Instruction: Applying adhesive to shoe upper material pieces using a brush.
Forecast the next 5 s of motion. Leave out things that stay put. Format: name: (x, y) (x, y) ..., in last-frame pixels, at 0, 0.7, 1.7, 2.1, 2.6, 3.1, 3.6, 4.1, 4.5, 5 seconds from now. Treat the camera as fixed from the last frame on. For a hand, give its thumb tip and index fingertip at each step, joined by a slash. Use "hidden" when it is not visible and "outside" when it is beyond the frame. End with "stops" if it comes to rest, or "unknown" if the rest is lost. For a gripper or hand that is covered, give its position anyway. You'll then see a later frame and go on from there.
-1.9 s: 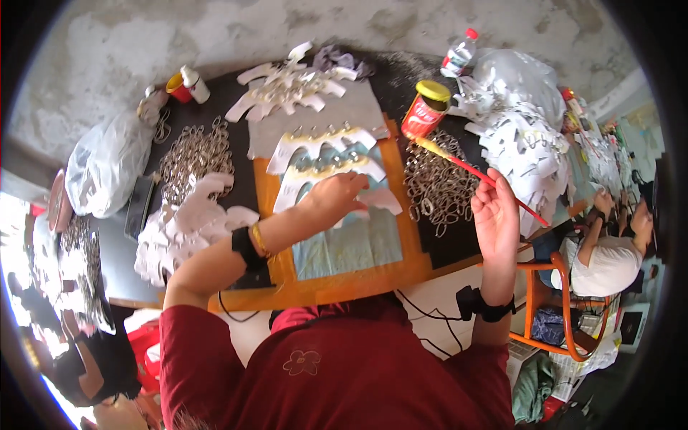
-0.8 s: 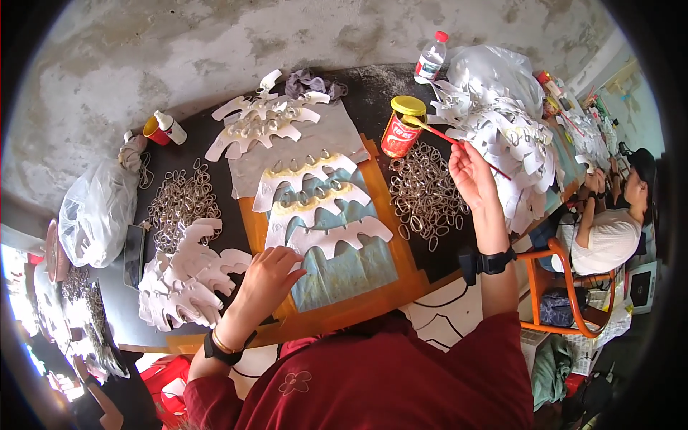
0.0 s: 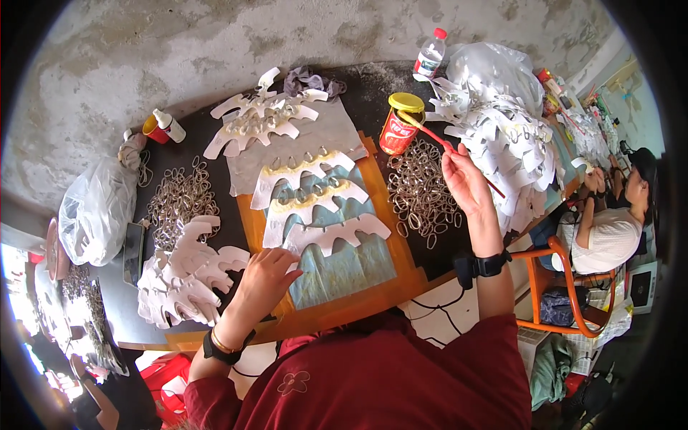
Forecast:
red-handled glue brush: (449, 148) (445, 142) (463, 158) (495, 136) (498, 78) (403, 219) (433, 217) (507, 237) (594, 257) (569, 176)
gray-purple rag: (311, 82) (311, 82) (311, 82) (311, 82) (311, 82) (311, 82) (311, 82) (324, 88) (311, 85) (311, 85)
left hand: (298, 274)/(296, 262) (295, 275)/(293, 263) (296, 274)/(295, 262) (297, 274)/(295, 262) (299, 280)/(298, 265) (306, 277)/(302, 251) (232, 140)/(236, 140) (323, 92)/(313, 71) (80, 184)/(92, 146) (25, 249)/(26, 233)
right hand: (456, 156)/(457, 146) (458, 147)/(448, 143) (461, 162)/(457, 156) (503, 137)/(497, 130) (517, 108)/(506, 92) (421, 229)/(413, 214) (455, 226)/(446, 221) (513, 250)/(508, 239) (589, 267)/(593, 260) (568, 196)/(568, 188)

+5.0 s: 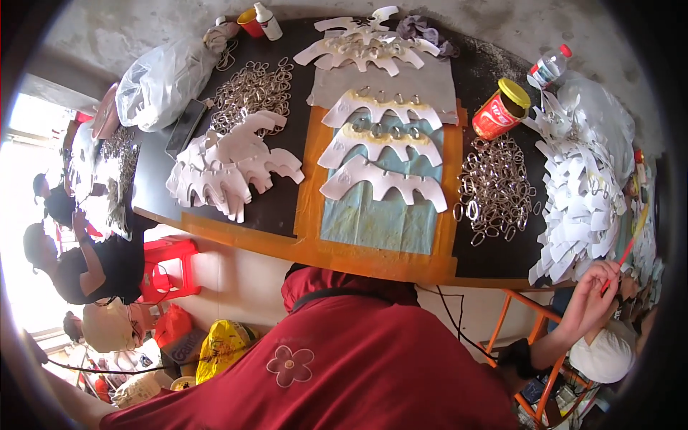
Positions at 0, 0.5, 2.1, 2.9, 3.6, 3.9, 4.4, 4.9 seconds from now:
red-handled glue brush: (623, 258) hidden (576, 249) (559, 242) (555, 240) (556, 238) (552, 244) (543, 251)
gray-purple rag: (426, 33) (426, 33) (497, 88) (500, 59) (398, 29) (424, 28) (472, 32) (486, 35)
left hand: (71, 96)/(79, 83) (404, 4)/outside (491, 92)/(508, 94) (481, 65)/(496, 72) (395, 32)/(393, 25) (451, 45)/(446, 38) (473, 39)/(464, 27) (476, 39)/(478, 33)

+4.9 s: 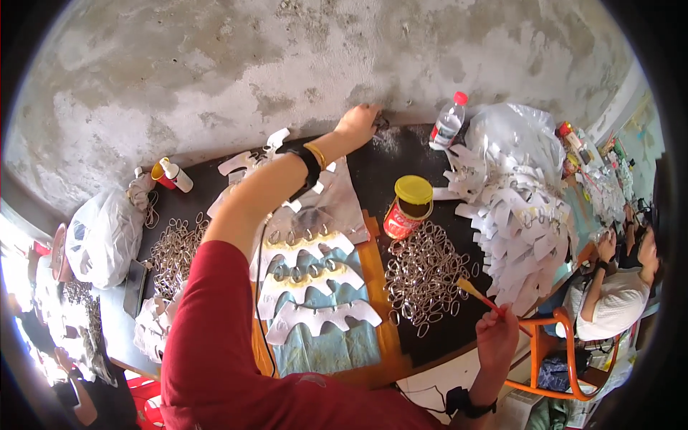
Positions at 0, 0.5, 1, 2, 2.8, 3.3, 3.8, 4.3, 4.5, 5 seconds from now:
red-handled glue brush: (495, 307) (488, 307) (490, 315) (483, 310) (488, 312) (501, 301) (488, 263) (480, 237) (473, 234) (461, 230)
gray-purple rag: (380, 121) (392, 145) (395, 140) (404, 128) (372, 176) stops
stack of white shoe uppers with metal rings: (256, 169) (256, 169) (256, 169) (256, 169) (256, 169) (256, 169) (256, 169) (259, 181) (249, 183) (270, 186)
left hand: (372, 127)/(373, 118) (389, 153)/(387, 142) (401, 208)/(401, 196) (399, 148)/(404, 127) (388, 150)/(394, 131) (255, 145)/(255, 141) (244, 161)/(235, 154) (245, 138)/(238, 134) (245, 128)/(243, 129) (252, 174)/(243, 161)
right hand: (511, 308)/(505, 303) (504, 311)/(496, 310) (506, 318)/(498, 315) (503, 315)/(497, 315) (511, 316)/(502, 313) (518, 306)/(507, 300) (514, 268)/(502, 260) (485, 226)/(475, 222) (474, 220)/(467, 213) (343, 236)/(333, 234)

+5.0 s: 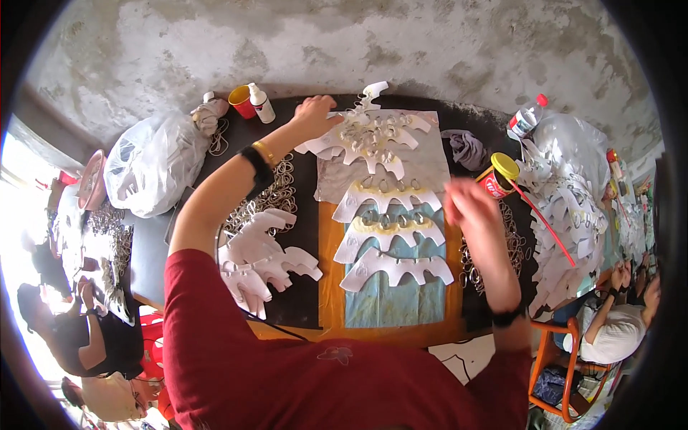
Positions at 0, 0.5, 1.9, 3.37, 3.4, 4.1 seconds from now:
gray-purple rag: (466, 148) (471, 151) hidden (318, 103) (326, 101) (453, 108)
stack of white shoe uppers with metal rings: (368, 134) (374, 142) (378, 141) (368, 150) stops
small white spray bottle: (261, 104) (261, 104) (261, 104) (280, 101) (287, 100) (291, 93)
left hand: (341, 121)/(331, 107) (367, 131)/(361, 116) (365, 138)/(380, 122) (285, 100)/(283, 80) (290, 100)/(289, 80) (293, 93)/(291, 73)
right hand: (455, 192)/(444, 190) (432, 131)/(434, 118) (413, 119)/(405, 117) (334, 113)/(326, 107) (342, 112)/(333, 106) (458, 110)/(455, 107)

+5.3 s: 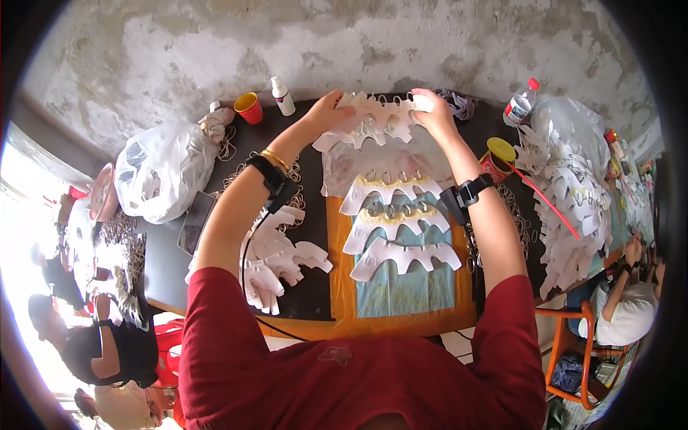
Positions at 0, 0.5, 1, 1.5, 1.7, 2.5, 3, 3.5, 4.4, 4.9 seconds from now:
red-handled glue brush: (541, 195) (541, 195) (541, 195) (553, 183) (552, 185) (555, 194) (547, 190) (546, 184) (531, 196) (529, 200)
left hand: (354, 111)/(351, 103) (335, 116)/(324, 97) (361, 289)/(374, 265) (370, 315)/(377, 300) (372, 305)/(379, 291) (358, 285)/(361, 269) (360, 288)/(364, 276) stops
right hand: (412, 113)/(412, 91) (402, 131)/(403, 107) (516, 227)/(510, 213) (546, 175)/(537, 169) (555, 181)/(546, 177) (552, 187)/(544, 179) (549, 186)/(540, 179) (530, 176)/(525, 169) (541, 203)/(534, 194) (537, 207)/(532, 198)

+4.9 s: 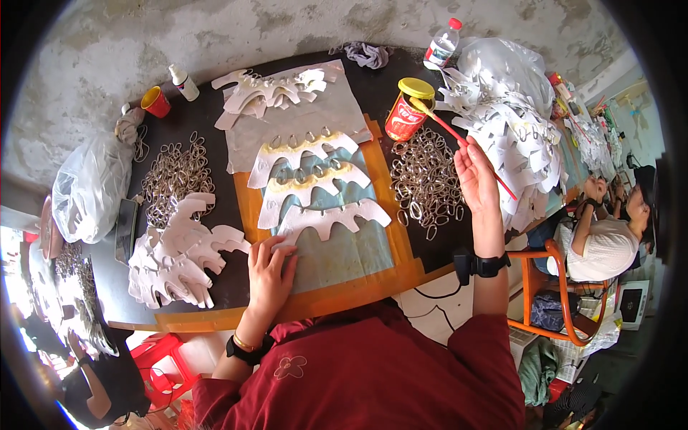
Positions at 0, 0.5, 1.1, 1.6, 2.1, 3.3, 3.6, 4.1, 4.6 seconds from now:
red-handled glue brush: (463, 142) (477, 132) (414, 209) (359, 252) (351, 253) (374, 216) (386, 202) (366, 211) (366, 233)
left hand: (293, 259)/(292, 250) (293, 260)/(292, 251) (307, 258)/(303, 237) (317, 276)/(307, 241) (321, 277)/(308, 241) (289, 263)/(276, 231) (291, 266)/(274, 230) (294, 269)/(275, 231) (306, 280)/(293, 245)
right hand: (473, 149)/(467, 139) (486, 147)/(489, 135) (440, 211)/(427, 198) (359, 255)/(356, 247) (353, 254)/(349, 249) (400, 208)/(393, 212) (417, 197)/(410, 200) (396, 198)/(386, 201) (382, 228)/(376, 228)

